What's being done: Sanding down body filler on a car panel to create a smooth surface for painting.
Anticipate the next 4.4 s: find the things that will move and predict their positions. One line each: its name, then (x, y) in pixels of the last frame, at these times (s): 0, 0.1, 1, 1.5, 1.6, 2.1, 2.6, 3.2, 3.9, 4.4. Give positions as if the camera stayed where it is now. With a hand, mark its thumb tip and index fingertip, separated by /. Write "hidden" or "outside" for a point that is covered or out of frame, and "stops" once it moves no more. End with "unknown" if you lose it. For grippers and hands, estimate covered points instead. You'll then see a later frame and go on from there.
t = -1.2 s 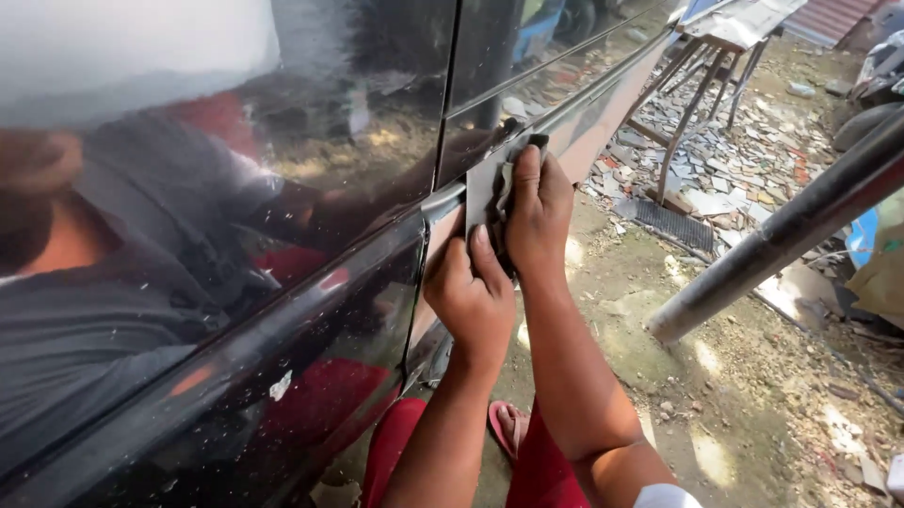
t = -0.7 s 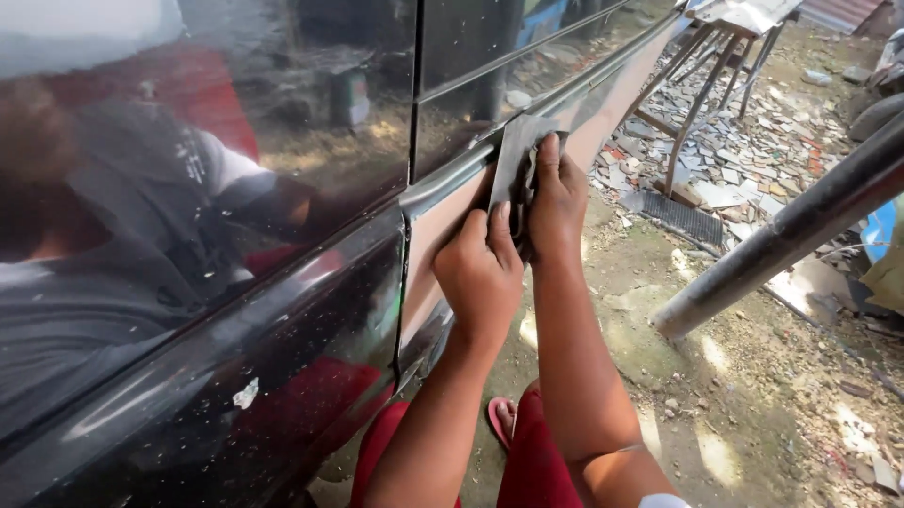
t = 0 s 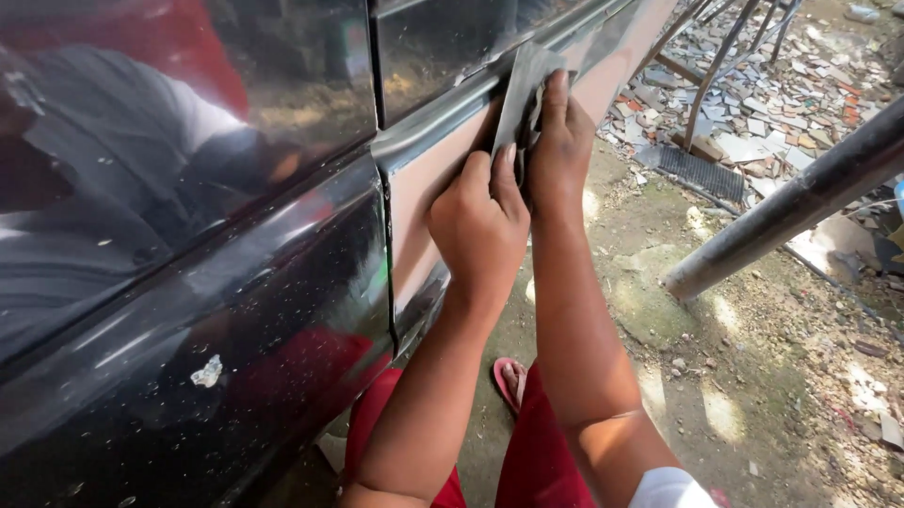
sanding block with gray sandpaper: (528, 104) (527, 100) (483, 119) (462, 141) (464, 153) (453, 140) (429, 169) stops
left hand: (503, 150)/(494, 189) (502, 149)/(496, 187) (456, 161)/(463, 205) (413, 172)/(438, 205) (421, 170)/(438, 209) (410, 183)/(430, 213) (395, 223)/(422, 257) (401, 229)/(440, 273) (403, 233)/(427, 268) (404, 236)/(427, 269)
right hand: (561, 78)/(544, 128) (563, 78)/(541, 125) (531, 61)/(518, 111) (487, 93)/(497, 137) (490, 91)/(497, 135) (505, 94)/(493, 137) (476, 101)/(478, 152) (470, 109)/(478, 151) (462, 116)/(477, 155) (459, 115)/(472, 154)

